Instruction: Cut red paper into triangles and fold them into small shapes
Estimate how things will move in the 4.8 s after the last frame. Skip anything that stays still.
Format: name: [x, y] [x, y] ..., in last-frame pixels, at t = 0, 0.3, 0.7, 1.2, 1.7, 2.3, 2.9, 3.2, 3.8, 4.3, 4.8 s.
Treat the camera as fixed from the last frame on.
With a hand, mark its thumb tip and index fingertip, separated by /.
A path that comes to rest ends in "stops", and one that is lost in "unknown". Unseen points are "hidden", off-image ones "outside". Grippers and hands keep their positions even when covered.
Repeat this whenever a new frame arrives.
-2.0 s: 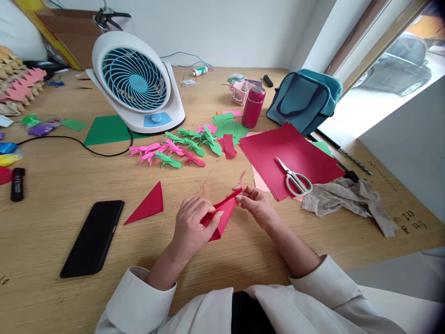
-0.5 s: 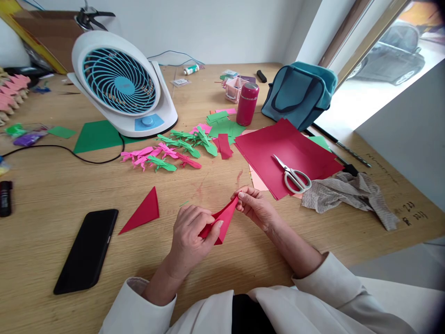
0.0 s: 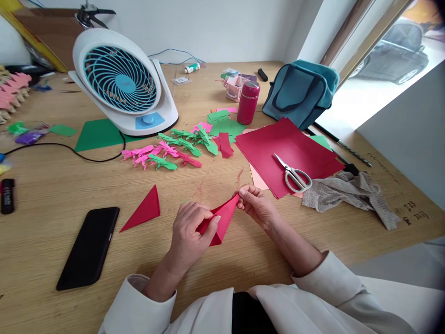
folded red paper: [222, 219] [217, 216] [213, 216] [212, 219] [213, 221] [213, 222] [213, 223] [201, 217] [198, 223] stops
left hand: [215, 217]/[212, 223] [209, 209]/[206, 216] [206, 208]/[202, 213] [207, 211]/[204, 214] [207, 212]/[204, 215] [207, 213]/[203, 214] [206, 213]/[205, 216] [217, 237]/[219, 222] [226, 246]/[224, 222] [239, 244]/[230, 220] [247, 242]/[232, 218]
right hand: [239, 191]/[240, 196] [236, 194]/[239, 197] [233, 201]/[233, 203] [233, 206]/[226, 211] [234, 210]/[226, 215] [231, 211]/[225, 217] [226, 215]/[213, 218] [226, 215]/[213, 218] [227, 214]/[213, 216] stops

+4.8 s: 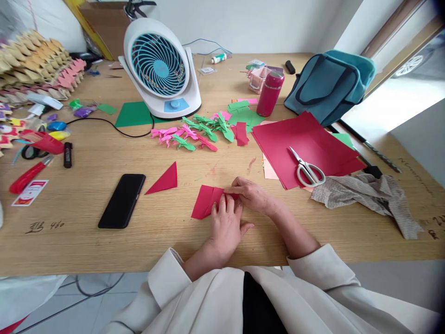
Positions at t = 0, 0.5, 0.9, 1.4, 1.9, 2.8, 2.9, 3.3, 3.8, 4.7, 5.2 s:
folded red paper: [209, 199] [209, 199] [211, 201] [214, 200] [217, 197] [221, 201] [222, 203] [221, 193] [229, 198] [228, 192] [233, 187]
left hand: [249, 223]/[239, 200] [238, 232]/[227, 206] [226, 242]/[212, 216] [209, 218]/[205, 210] [215, 206]/[202, 188] [218, 217]/[220, 207] [216, 215]/[219, 206] [213, 201]/[216, 201] [226, 196]/[223, 201] [212, 185]/[210, 192] [219, 183]/[216, 189]
right hand: [237, 194]/[222, 194] [238, 193]/[223, 193] [240, 194]/[222, 194] [234, 196]/[222, 195] [232, 196]/[228, 189] [236, 198]/[231, 192] [236, 198]/[231, 191] [228, 200]/[226, 195] [232, 199]/[230, 200] [253, 170]/[258, 179] [245, 178]/[240, 176]

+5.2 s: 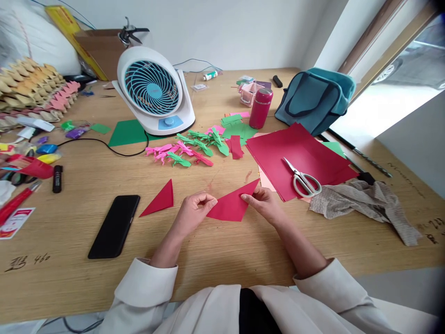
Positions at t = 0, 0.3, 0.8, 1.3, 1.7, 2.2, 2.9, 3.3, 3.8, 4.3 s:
folded red paper: [232, 205] [234, 199] [222, 193] [228, 198] [225, 197] [230, 189] [222, 182] [219, 180] [214, 180] [228, 192]
left hand: [217, 201]/[214, 207] [212, 196]/[210, 203] [216, 190]/[215, 199] [213, 192]/[218, 206] [208, 188]/[211, 197] [229, 201]/[221, 209] [224, 198]/[216, 206] [222, 197]/[213, 205] [217, 194]/[210, 203] [219, 195]/[212, 204]
right hand: [243, 196]/[238, 193] [245, 193]/[243, 195] [242, 209]/[226, 204] [230, 204]/[228, 205] [229, 208]/[225, 203] [227, 208]/[227, 209] [225, 213]/[231, 215] [226, 214]/[240, 217] [231, 213]/[240, 214] [227, 215]/[233, 218]

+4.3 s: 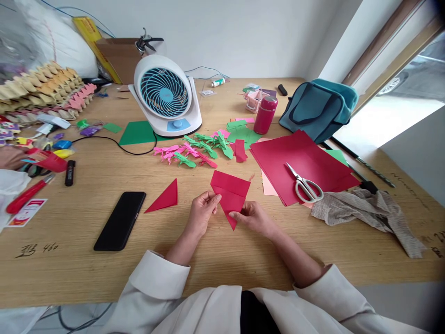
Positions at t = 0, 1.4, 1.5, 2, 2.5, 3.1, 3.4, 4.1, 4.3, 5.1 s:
folded red paper: [231, 193] [221, 192] [220, 191] [218, 190] [212, 167] [216, 174] [218, 175] [219, 177] stops
white-handled scissors: [305, 185] [301, 184] [301, 184] [301, 178] [245, 207] [240, 209] stops
left hand: [222, 196]/[215, 204] [211, 192]/[215, 188] [210, 192]/[214, 189] [211, 192]/[214, 185] [209, 178]/[207, 161] [212, 182]/[215, 167] [214, 184]/[217, 170] [215, 184]/[216, 171] [216, 184]/[215, 169] [218, 186]/[216, 170]
right hand: [229, 215]/[234, 219] [306, 188]/[307, 185] [307, 191]/[310, 188] [299, 187]/[302, 185] [241, 216]/[243, 220] [238, 219]/[242, 225] stops

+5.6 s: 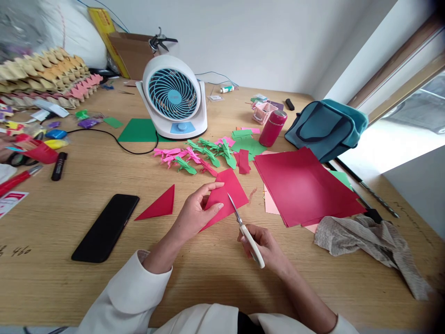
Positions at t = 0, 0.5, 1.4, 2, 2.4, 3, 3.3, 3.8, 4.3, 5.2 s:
folded red paper: [225, 196] [227, 196] [229, 201] [231, 204] [225, 208] [227, 214] [224, 218] [226, 226] [227, 232] [224, 226]
white-handled scissors: [243, 228] [243, 228] [243, 227] [244, 226] [242, 228] [242, 230] [243, 229] [244, 229] [245, 230] [257, 216]
left hand: [223, 204]/[223, 185] [222, 204]/[220, 197] [225, 207]/[224, 200] [228, 209]/[228, 202] [220, 200]/[221, 198] [223, 204]/[225, 202] [223, 204]/[225, 202] [226, 207]/[228, 206] [229, 210]/[231, 210] [225, 206]/[226, 205]
right hand: [238, 237]/[245, 247] [238, 237]/[243, 246] [238, 235]/[243, 244] [240, 234]/[244, 243] [236, 238]/[242, 246] [236, 238]/[243, 245] [236, 238]/[243, 245] [236, 237]/[245, 246] [238, 240]/[246, 247] [250, 222]/[252, 229]

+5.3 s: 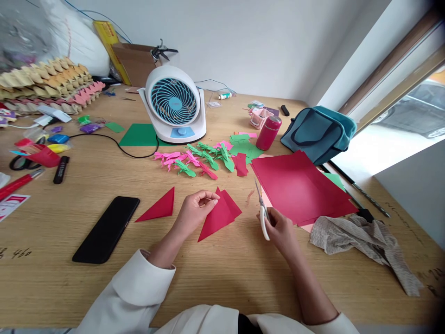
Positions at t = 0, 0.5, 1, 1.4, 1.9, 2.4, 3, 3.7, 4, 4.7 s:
folded red paper: [218, 216] [204, 206] [205, 206] [206, 206] [206, 206] [205, 207] [206, 208] stops
white-handled scissors: [262, 210] [295, 202] [296, 207] stops
red paper strip offcut: [232, 204] [232, 204] [232, 204] [228, 201] [229, 201] [229, 190] [225, 185] [239, 168] [240, 166] [238, 159]
left hand: [218, 201]/[218, 200] [204, 195]/[205, 192] [202, 195]/[204, 193] [202, 195]/[204, 193] [202, 195]/[205, 193] [203, 195]/[204, 193] [204, 196]/[206, 194] stops
right hand: [258, 215]/[262, 220] [296, 209]/[301, 206] [240, 208]/[244, 204] [233, 211]/[237, 202] [239, 211]/[239, 204] [241, 210]/[239, 202] [226, 193]/[235, 189] [246, 171]/[243, 168] [245, 170]/[245, 170] [237, 173]/[235, 172]

